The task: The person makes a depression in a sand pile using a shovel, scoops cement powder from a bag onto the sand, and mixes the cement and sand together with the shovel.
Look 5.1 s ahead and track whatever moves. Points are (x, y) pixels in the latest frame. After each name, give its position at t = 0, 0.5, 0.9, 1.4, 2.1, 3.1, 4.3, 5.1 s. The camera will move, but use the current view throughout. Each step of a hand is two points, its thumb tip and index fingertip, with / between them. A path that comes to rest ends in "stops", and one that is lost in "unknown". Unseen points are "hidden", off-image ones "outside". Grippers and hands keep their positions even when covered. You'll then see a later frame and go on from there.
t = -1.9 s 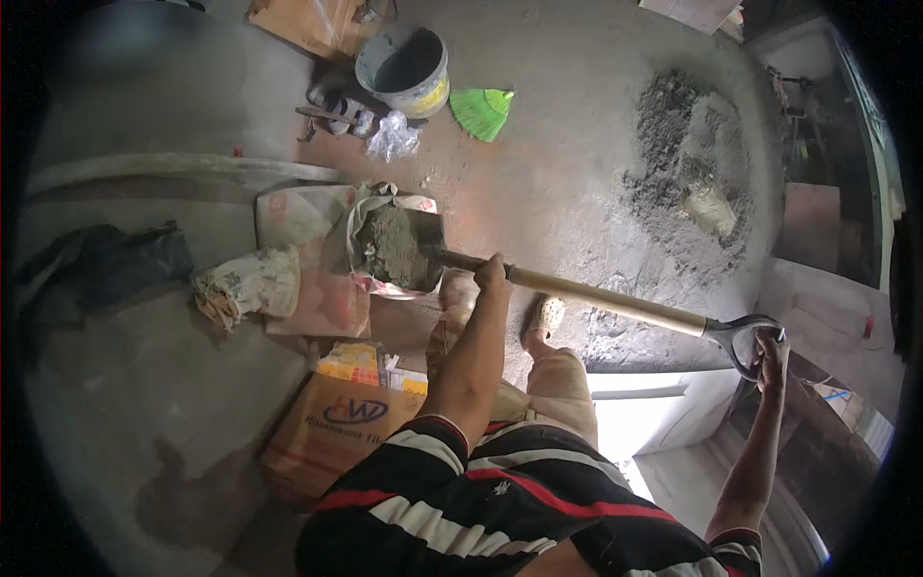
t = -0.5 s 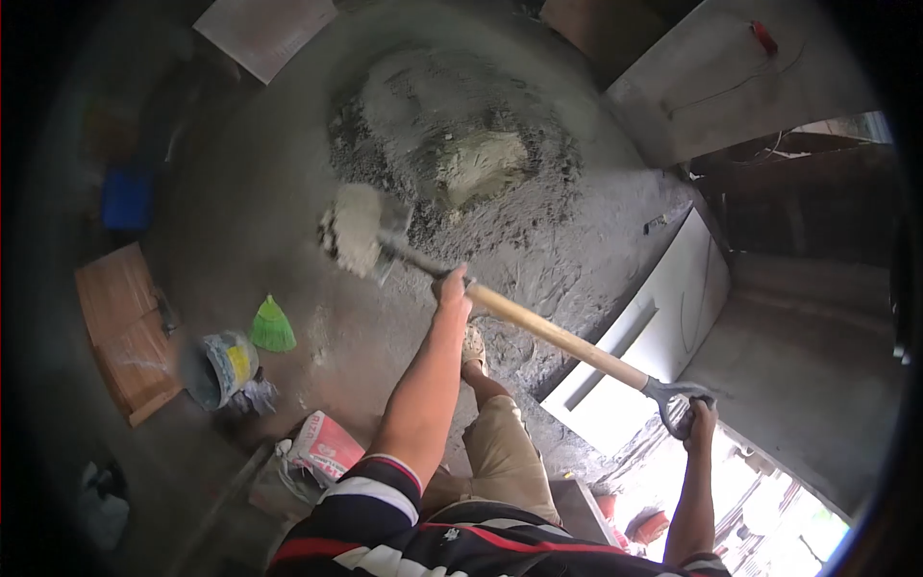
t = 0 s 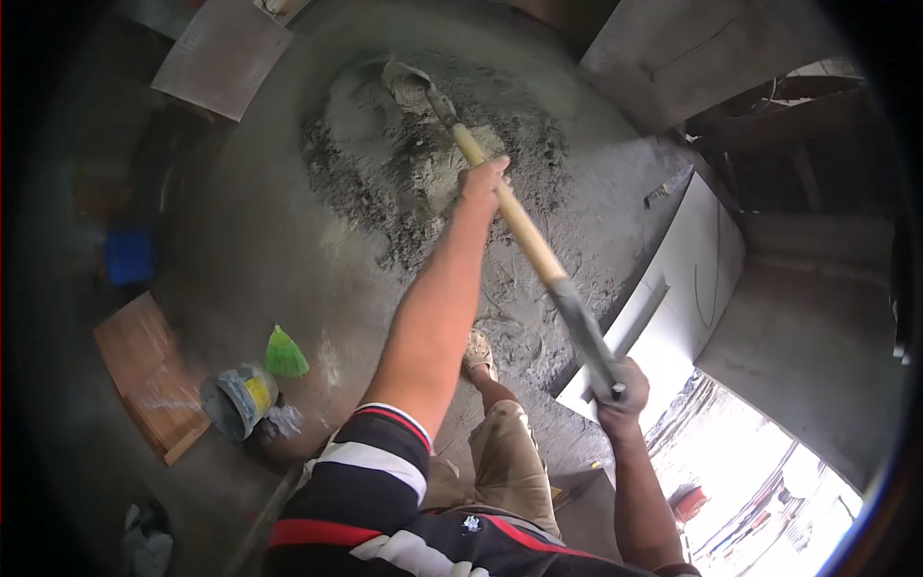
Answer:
wooden-shaft shovel with black D-handle: (498, 190) (464, 256) (320, 488) outside outside (294, 561) (335, 540) (364, 518)
left hand: (507, 163)/(498, 167) (513, 284)/(506, 287) (375, 470)/(400, 453) (283, 538)/(292, 535) (307, 554)/(308, 542) (303, 522)/(306, 522) (339, 513)/(342, 513) (351, 499)/(355, 499)
right hand: (599, 379)/(610, 370) (545, 502)/(544, 499) outside unknown

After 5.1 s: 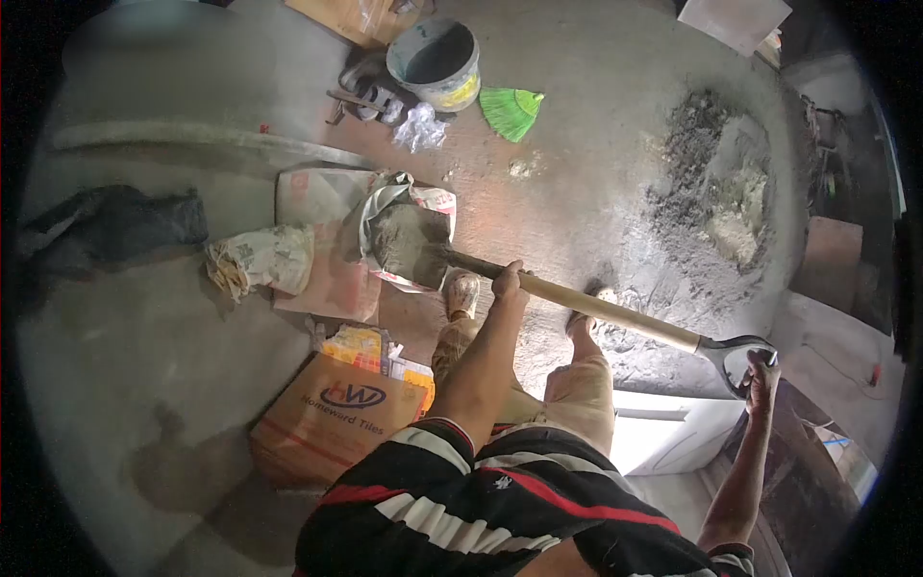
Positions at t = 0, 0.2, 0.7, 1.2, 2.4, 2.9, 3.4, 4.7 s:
wooden-shaft shovel with black D-handle: (560, 294) (567, 301) (615, 337) (710, 341) (805, 307) (807, 314) (753, 310) (440, 260)
left hand: (521, 259)/(516, 264) (529, 263)/(523, 267) (581, 281)/(574, 284) (717, 294)/(703, 293) (784, 319)/(777, 319) (813, 332)/(802, 331) (756, 329)/(744, 333) (449, 232)/(448, 225)
right hand: (752, 353)/(758, 359) (739, 369)/(742, 374) (719, 426)/(718, 429) (709, 475)/(709, 478) (777, 443)/(784, 439) (722, 564)/(731, 567) (738, 405)/(744, 404) unknown

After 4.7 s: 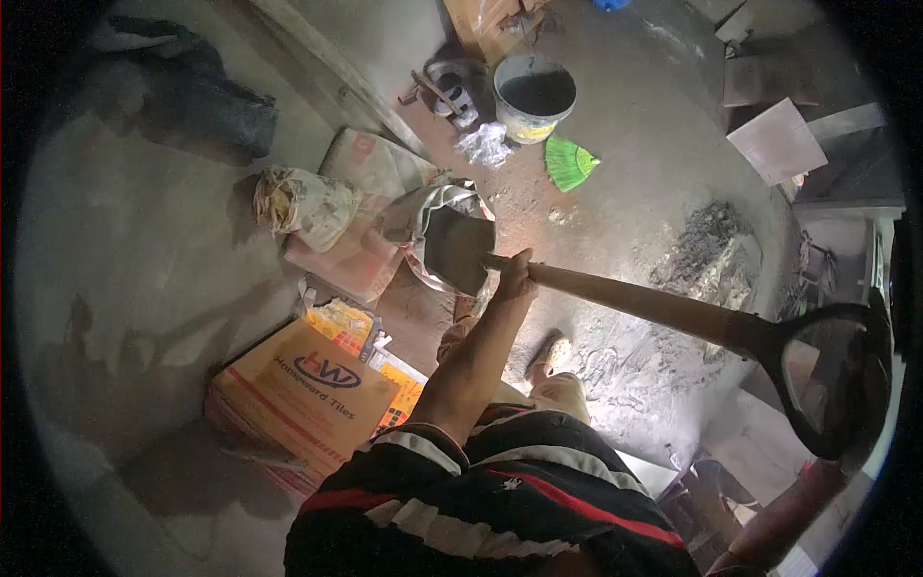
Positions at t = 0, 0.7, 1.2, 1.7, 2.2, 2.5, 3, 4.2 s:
wooden-shaft shovel with black D-handle: (584, 286) (532, 255) (566, 269) (573, 265) (561, 252) (554, 253) (561, 295) (652, 360)
left hand: (531, 256)/(529, 250) (510, 245)/(509, 245) (513, 243)/(512, 248) (518, 241)/(515, 244) (515, 239)/(512, 242) (509, 238)/(505, 241) (520, 265)/(516, 269) (622, 306)/(618, 307)
right hand: (856, 375)/(867, 354) (732, 327)/(742, 296) (752, 313)/(759, 316) (754, 302)/(758, 303) (746, 278)/(752, 281) (729, 282)/(733, 282) (723, 362)/(726, 369) (711, 451)/(709, 452)

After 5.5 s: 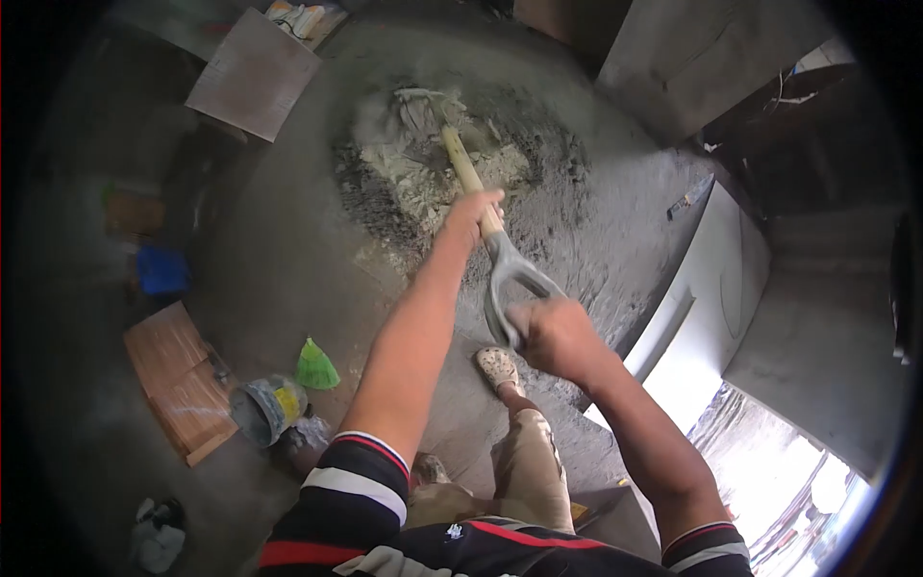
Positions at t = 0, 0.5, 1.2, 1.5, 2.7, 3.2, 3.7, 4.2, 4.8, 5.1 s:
wooden-shaft shovel with black D-handle: (469, 177) (459, 311) outside outside outside (295, 569) (330, 567) (354, 557) (389, 545) (392, 535)
left hand: (500, 192)/(494, 196) (510, 312)/(509, 318) (265, 528)/(281, 522) (290, 569)/(297, 560) (316, 544)/(321, 537) (320, 524)/(324, 526) (350, 524)/(353, 524) (368, 520)/(371, 517) (381, 516)/(390, 513) (387, 503)/(394, 498)
right hand: (522, 336)/(522, 329) (477, 526)/(483, 525) unknown

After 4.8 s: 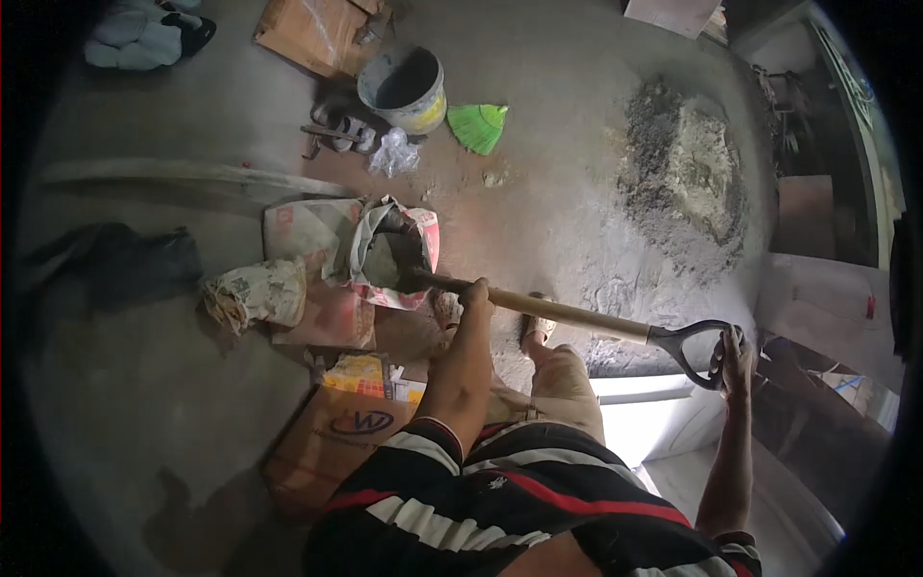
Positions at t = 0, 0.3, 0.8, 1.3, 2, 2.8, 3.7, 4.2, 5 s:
wooden-shaft shovel with black D-handle: (534, 306) (564, 299) (611, 300) (712, 299) (799, 269) (808, 256) (792, 275) (805, 346) (776, 314)
left hand: (484, 275)/(477, 283) (509, 271)/(503, 275) (557, 272)/(535, 277) (671, 262)/(648, 266) (792, 250)/(786, 245) (788, 277)/(782, 268) (762, 304)/(755, 303) (755, 321)/(736, 321) (741, 291)/(740, 276)
right hand: (729, 326)/(723, 339) (759, 318)/(753, 330) (778, 335)/(772, 350) (789, 356)/(784, 366) (807, 392)/(802, 395) (803, 330)/(805, 325) (773, 367)/(780, 366) (773, 377)/(777, 377) unknown

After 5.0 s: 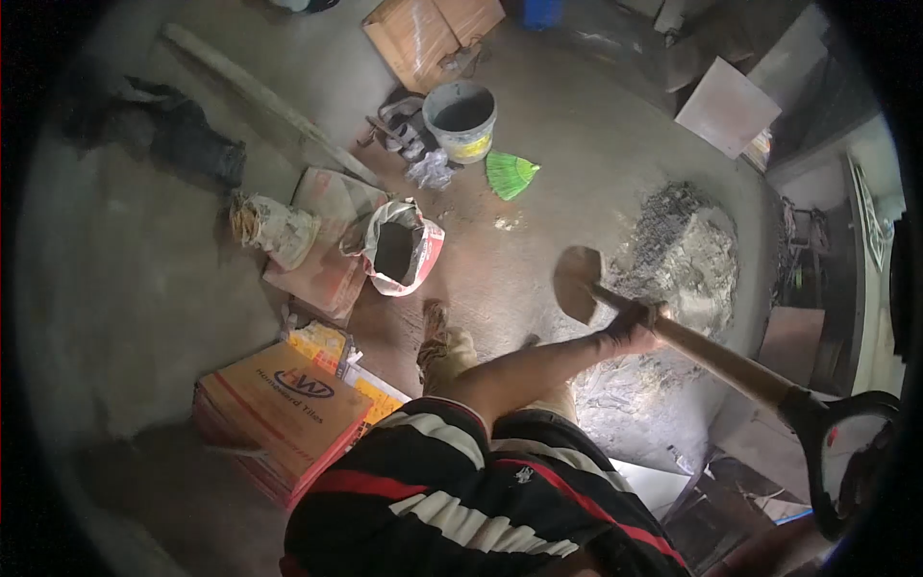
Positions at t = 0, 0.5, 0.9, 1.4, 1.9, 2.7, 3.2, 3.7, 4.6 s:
wooden-shaft shovel with black D-handle: (678, 336) (362, 192) (296, 175) (343, 212) (417, 248) (428, 212) (439, 215) (474, 285) (590, 349)
left hand: (664, 335)/(662, 318) (407, 231)/(401, 213) (351, 219)/(350, 207) (389, 233)/(392, 221) (422, 259)/(429, 253) (425, 232)/(428, 230) (427, 233)/(429, 233) (457, 286)/(461, 283) (554, 322)/(556, 322)
right hand: (865, 441)/(875, 406) outside (224, 65)/(248, 57) (283, 166)/(309, 158) (507, 294)/(525, 286) (529, 178)/(541, 185) (540, 197)/(550, 203) (619, 333)/(623, 339) (682, 439)/(681, 444)

